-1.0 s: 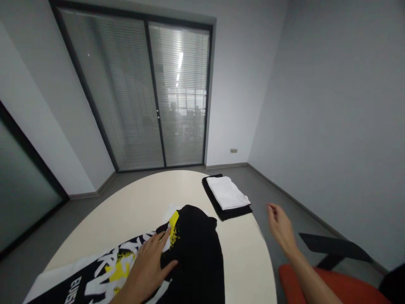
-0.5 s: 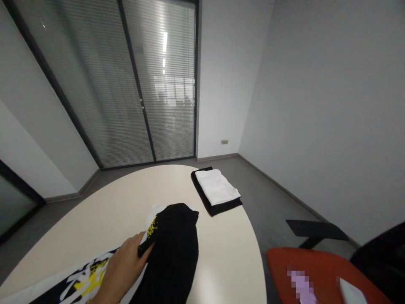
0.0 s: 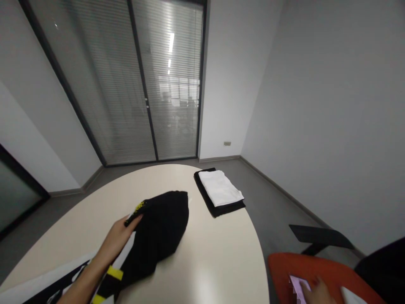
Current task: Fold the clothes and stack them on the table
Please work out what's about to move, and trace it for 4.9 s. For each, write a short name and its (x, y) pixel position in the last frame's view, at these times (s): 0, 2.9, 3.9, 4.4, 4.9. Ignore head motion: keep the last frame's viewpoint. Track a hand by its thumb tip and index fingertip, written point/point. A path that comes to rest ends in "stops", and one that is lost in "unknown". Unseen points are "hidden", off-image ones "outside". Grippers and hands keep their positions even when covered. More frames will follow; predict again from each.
black T-shirt with white and yellow print: (136, 249) (189, 278) stops
white T-shirt: (220, 187) (120, 228) hidden hidden hidden
plain black garment: (225, 209) (225, 209) hidden (157, 232) (152, 230)
black T-shirt with pink lettering: hidden hidden (203, 210) (203, 210) (220, 195)
left hand: (143, 215)/(143, 218) outside/(36, 274) (171, 247)/(139, 194) unknown

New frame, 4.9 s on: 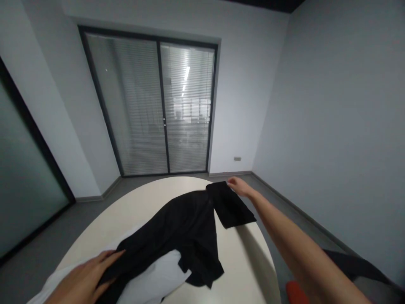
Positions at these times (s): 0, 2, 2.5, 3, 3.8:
black T-shirt with pink lettering: (230, 204) (250, 183) (190, 235) (156, 266) (137, 250)

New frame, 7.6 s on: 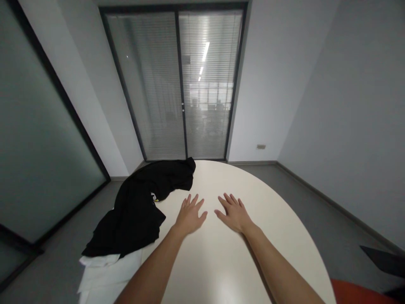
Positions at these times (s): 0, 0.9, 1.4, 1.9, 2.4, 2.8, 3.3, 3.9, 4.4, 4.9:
black T-shirt with pink lettering: (138, 207) (138, 207) (138, 207) (138, 207) (137, 204) (137, 205) (136, 205) (144, 203) (145, 206) (154, 213)
left hand: (205, 212)/(203, 200) (205, 212)/(204, 200) (205, 212)/(204, 200) (205, 212)/(204, 199) (174, 189)/(166, 180) (171, 187)/(165, 179) (163, 182)/(161, 175) (183, 187)/(185, 181) (167, 187)/(169, 183) (194, 199)/(193, 188)

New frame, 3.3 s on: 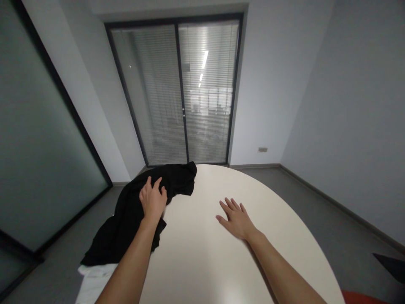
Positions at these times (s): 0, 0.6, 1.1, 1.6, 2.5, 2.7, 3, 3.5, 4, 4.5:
black T-shirt with pink lettering: (136, 211) (144, 209) (145, 212) (154, 219) (173, 213) (183, 216) (184, 225) (186, 225) (188, 228) (193, 230)
left hand: (163, 187)/(161, 180) (183, 192)/(185, 186) (167, 192)/(169, 188) (195, 204)/(193, 192) (195, 221)/(189, 209) (199, 227)/(200, 219) (215, 264)/(222, 250) (218, 288)/(224, 267) outside/(251, 291) (219, 296)/(223, 272)

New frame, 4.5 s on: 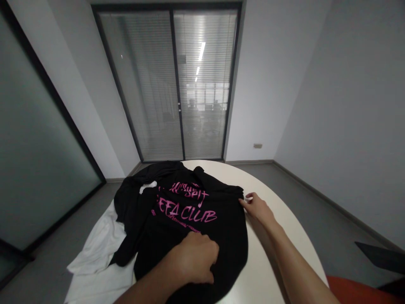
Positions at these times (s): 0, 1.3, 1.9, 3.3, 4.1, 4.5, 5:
black T-shirt with pink lettering: (189, 225) (198, 234) (202, 238) (209, 225) stops
right hand: (241, 200)/(246, 197) (251, 201)/(254, 201) (256, 198)/(254, 195) (255, 192)/(252, 187) (244, 193)/(250, 194) stops

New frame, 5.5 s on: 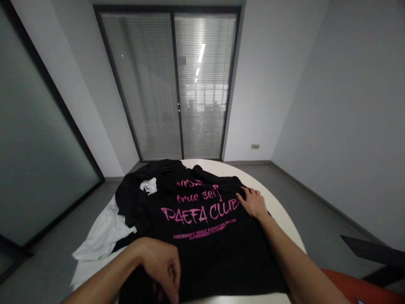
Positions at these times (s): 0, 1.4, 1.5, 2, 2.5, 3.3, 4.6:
left hand: outside/(174, 295) (218, 271)/(230, 243) (216, 271)/(229, 241) (218, 262)/(229, 240) (216, 217)/(217, 211) (203, 198)/(204, 190) (196, 190)/(197, 186)
right hand: (238, 193)/(242, 187) (255, 194)/(257, 196) (254, 194)/(257, 196) (253, 195)/(256, 195) (241, 188)/(241, 187) (223, 168)/(228, 160) (239, 173)/(241, 172)

